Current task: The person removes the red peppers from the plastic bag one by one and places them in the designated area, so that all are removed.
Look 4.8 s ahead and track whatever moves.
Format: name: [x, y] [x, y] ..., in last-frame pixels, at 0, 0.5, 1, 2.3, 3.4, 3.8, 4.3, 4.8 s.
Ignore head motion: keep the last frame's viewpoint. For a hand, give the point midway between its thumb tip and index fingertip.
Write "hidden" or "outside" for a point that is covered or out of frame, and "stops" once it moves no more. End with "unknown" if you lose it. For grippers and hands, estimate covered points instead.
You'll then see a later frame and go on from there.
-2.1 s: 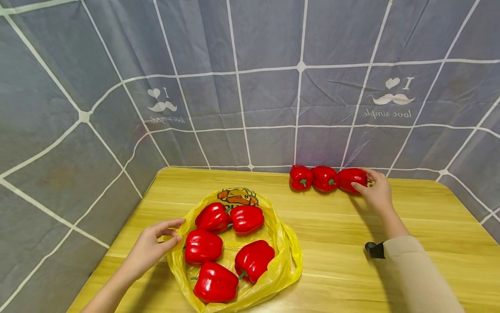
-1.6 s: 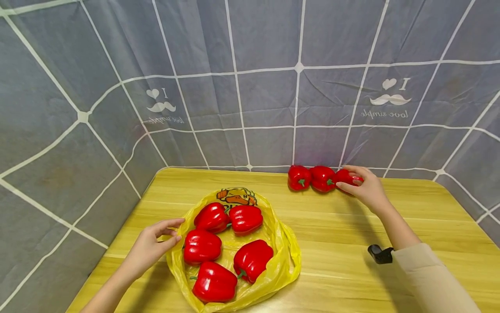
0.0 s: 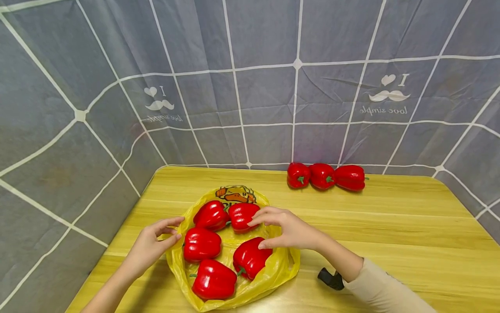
red bell pepper: [252, 257] [252, 257] [252, 258] [250, 246] [259, 229] [269, 220] [283, 210] [298, 208]
right hand: [251, 237] [251, 254] [251, 258] [249, 247] [259, 230] [267, 221] [283, 213] [299, 210]

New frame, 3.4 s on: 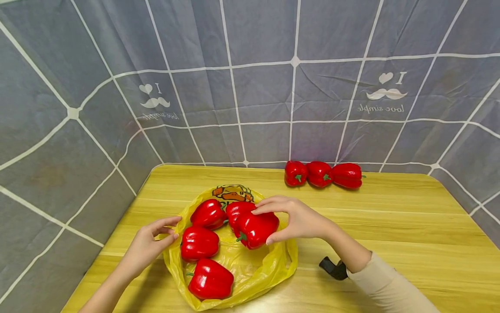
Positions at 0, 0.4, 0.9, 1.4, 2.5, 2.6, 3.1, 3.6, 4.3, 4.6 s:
red bell pepper: [257, 229] [267, 219] [280, 210] [296, 207] [308, 202] [308, 202] [306, 202] [303, 195] stops
right hand: [257, 230] [265, 220] [281, 212] [297, 209] [308, 203] [307, 202] [304, 200] [301, 193] stops

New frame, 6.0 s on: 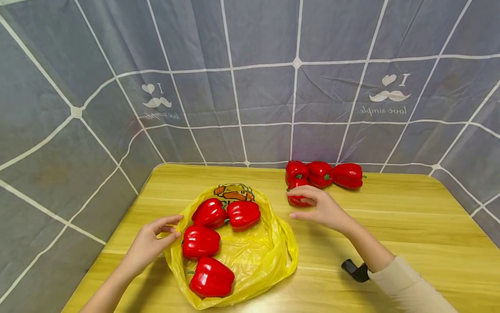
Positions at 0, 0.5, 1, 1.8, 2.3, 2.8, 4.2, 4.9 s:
red bell pepper: [212, 277] [212, 277] [212, 277] [212, 277] [211, 279] [209, 279] [217, 274] [228, 260]
right hand: [286, 206] [258, 226] [232, 246] [208, 271] [205, 277] [202, 283] [211, 274] [222, 260]

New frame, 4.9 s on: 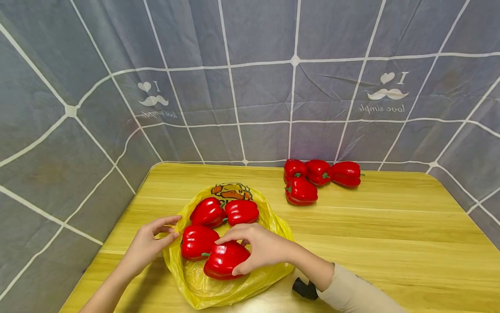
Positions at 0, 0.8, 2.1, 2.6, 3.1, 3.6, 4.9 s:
red bell pepper: [227, 260] [246, 236] [288, 210] [306, 205] [323, 205] [334, 205] [335, 200]
right hand: [221, 260] [244, 233] [287, 209] [307, 203] [323, 201] [332, 201] [335, 194]

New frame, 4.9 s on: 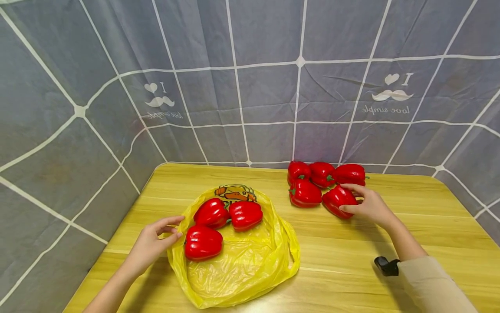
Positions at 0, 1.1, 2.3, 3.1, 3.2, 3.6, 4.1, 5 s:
right hand: [340, 196] [339, 191] [313, 184] [273, 193] [269, 194] [255, 200] [245, 203] [244, 212]

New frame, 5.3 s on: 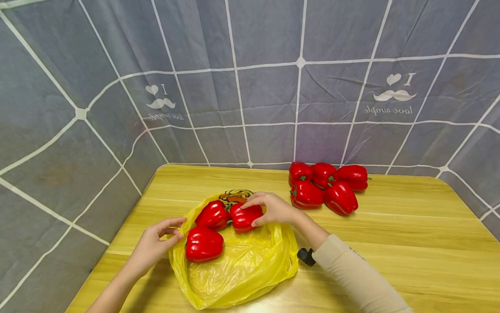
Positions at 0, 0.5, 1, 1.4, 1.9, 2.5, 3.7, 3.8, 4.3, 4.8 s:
red bell pepper: [246, 217] [246, 217] [245, 218] [246, 219] [246, 220] [246, 219] [263, 210] [265, 210] [277, 206] [291, 201]
right hand: [244, 217] [243, 220] [243, 221] [244, 221] [245, 222] [245, 221] [262, 211] [265, 211] [277, 208] [293, 204]

